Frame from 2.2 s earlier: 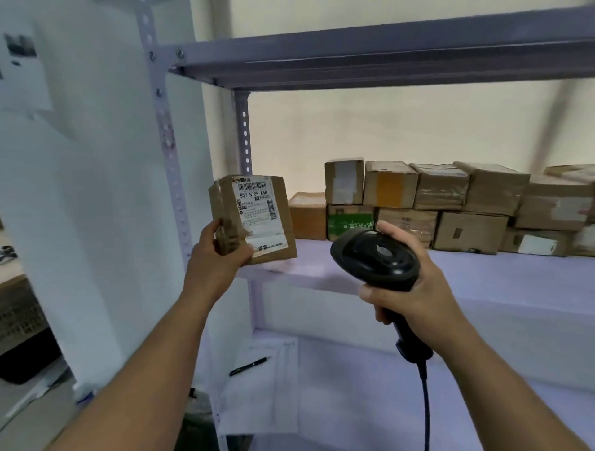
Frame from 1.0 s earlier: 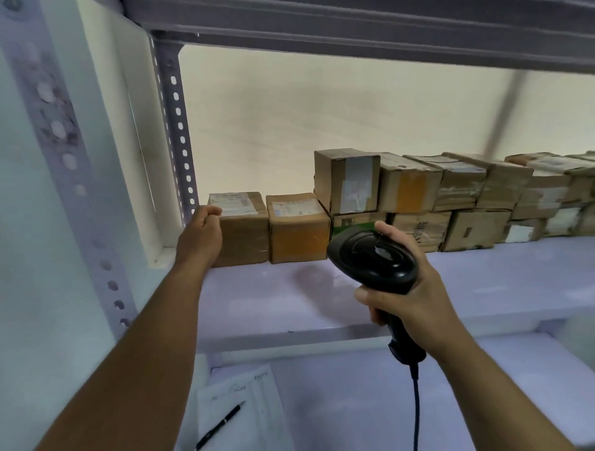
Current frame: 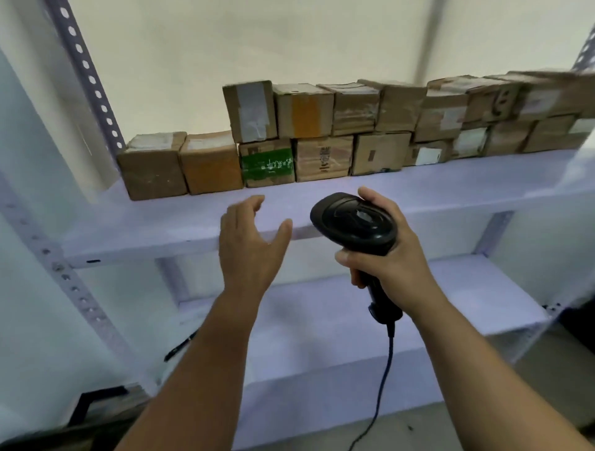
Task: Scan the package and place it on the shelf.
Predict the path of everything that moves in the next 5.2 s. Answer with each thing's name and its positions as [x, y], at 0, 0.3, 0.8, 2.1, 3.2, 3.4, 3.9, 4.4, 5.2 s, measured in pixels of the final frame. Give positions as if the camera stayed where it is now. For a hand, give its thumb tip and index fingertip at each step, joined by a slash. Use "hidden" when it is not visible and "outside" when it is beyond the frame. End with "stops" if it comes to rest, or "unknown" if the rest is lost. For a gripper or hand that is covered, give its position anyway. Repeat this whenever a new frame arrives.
black corded barcode scanner: [363, 238] [492, 294] outside hidden hidden hidden hidden hidden hidden
left hand: [287, 221]/[262, 198] [401, 273]/[376, 241] outside unknown
right hand: [339, 258]/[356, 191] [458, 313]/[486, 240] outside unknown

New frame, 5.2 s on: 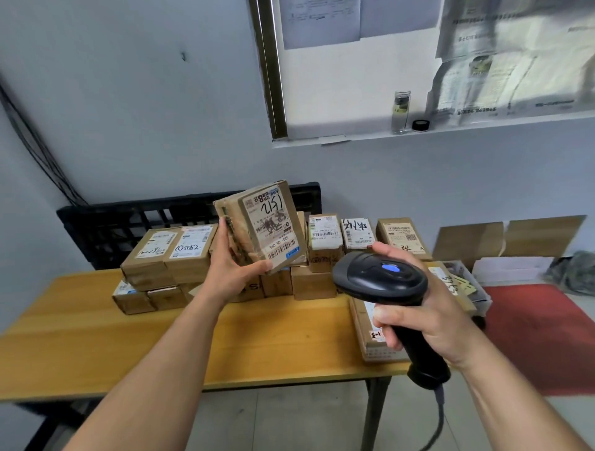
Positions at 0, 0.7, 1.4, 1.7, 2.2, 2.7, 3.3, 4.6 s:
black corded barcode scanner: [392, 296] [318, 325] outside hidden hidden hidden hidden hidden
brown box marked 1512: [262, 228] [209, 297] outside hidden hidden hidden hidden hidden
left hand: [277, 267]/[224, 215] [221, 342]/[163, 304] outside unknown
right hand: [370, 315]/[368, 243] [291, 356]/[297, 269] outside unknown

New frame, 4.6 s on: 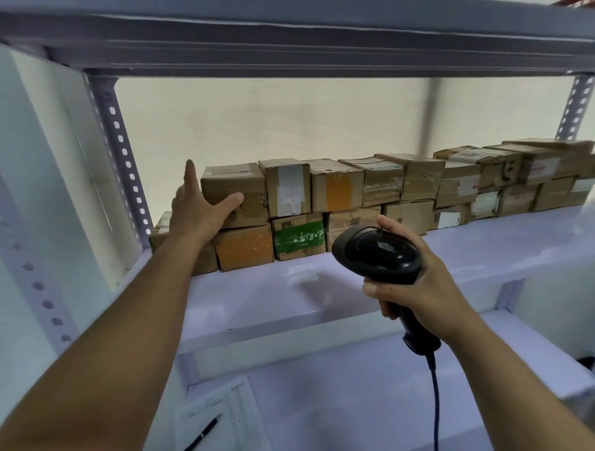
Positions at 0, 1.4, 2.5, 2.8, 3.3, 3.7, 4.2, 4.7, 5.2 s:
black corded barcode scanner: [389, 271] outside hidden hidden hidden hidden hidden hidden hidden
left hand: [239, 192]/[187, 158] outside outside unknown
right hand: [366, 290]/[376, 219] outside unknown

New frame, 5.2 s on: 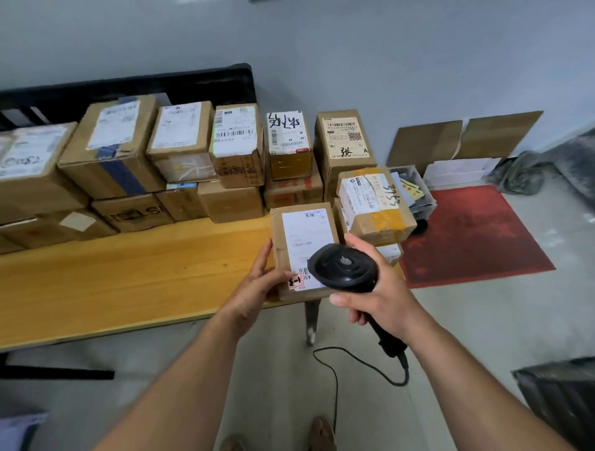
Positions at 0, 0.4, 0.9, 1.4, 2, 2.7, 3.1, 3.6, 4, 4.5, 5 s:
black corded barcode scanner: [354, 282] [264, 260] outside outside outside outside hidden hidden hidden hidden hidden
brown box with white label and red-printed tape: [305, 249] [199, 231] outside outside outside outside hidden hidden hidden hidden hidden
left hand: [299, 277]/[275, 239] [207, 284]/[156, 218] outside outside outside unknown
right hand: [331, 298]/[343, 234] [240, 281]/[249, 204] outside outside outside outside unknown

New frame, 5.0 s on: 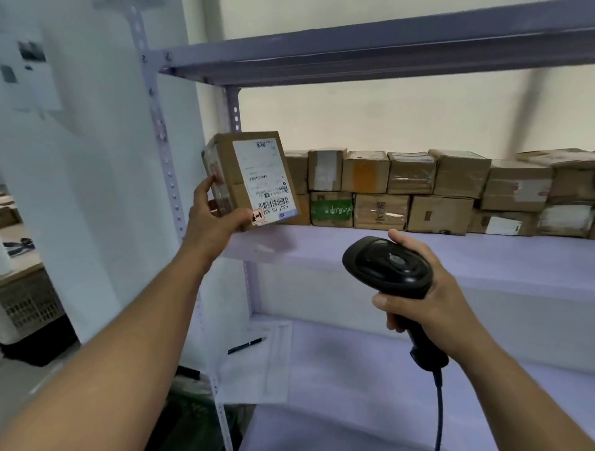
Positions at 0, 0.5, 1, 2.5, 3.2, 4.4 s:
black corded barcode scanner: [399, 284] [335, 238] [320, 231] [389, 291] hidden hidden
brown box with white label and red-printed tape: [251, 179] [230, 124] [246, 163] [234, 165] hidden hidden
left hand: [252, 209]/[214, 175] [215, 125]/[217, 126] [229, 140]/[243, 159] [315, 244]/[297, 217] outside unknown
right hand: [375, 303]/[387, 233] [319, 254]/[334, 200] [306, 245]/[319, 196] [365, 301]/[391, 240] unknown

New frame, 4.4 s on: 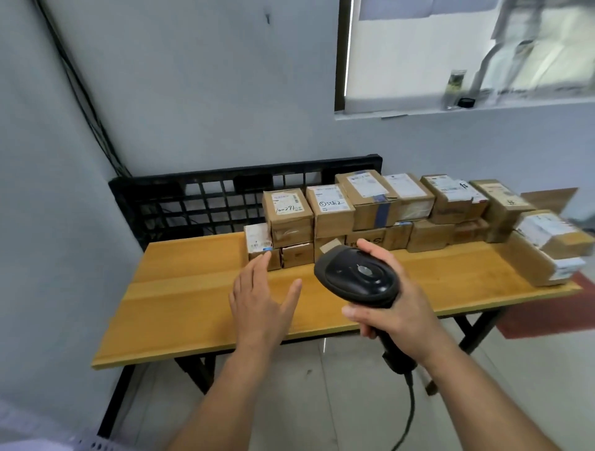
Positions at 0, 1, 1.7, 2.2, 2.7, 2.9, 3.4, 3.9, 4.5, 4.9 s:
black corded barcode scanner: [368, 291] [338, 190] [328, 191] [330, 190] [327, 179] [328, 171] [336, 175] [330, 199] [220, 225] [74, 274]
brown box marked 100291: [288, 217] [288, 217] [290, 211] [284, 204] [253, 188] [249, 187] [244, 196] [219, 229] [78, 266] outside
left hand: [296, 278]/[267, 250] [278, 203]/[260, 199] [272, 196]/[270, 210] [283, 210]/[260, 196] [261, 203]/[226, 183] [259, 203]/[221, 181] [260, 213]/[214, 193] [243, 245]/[178, 234] [115, 294]/[5, 291] outside
right hand: [342, 314]/[356, 242] [326, 203]/[329, 165] [316, 198]/[318, 171] [318, 197]/[320, 170] [316, 189]/[317, 155] [316, 181]/[316, 145] [328, 185]/[318, 149] [325, 212]/[304, 176] [212, 253]/[184, 193] [71, 311]/[7, 244]

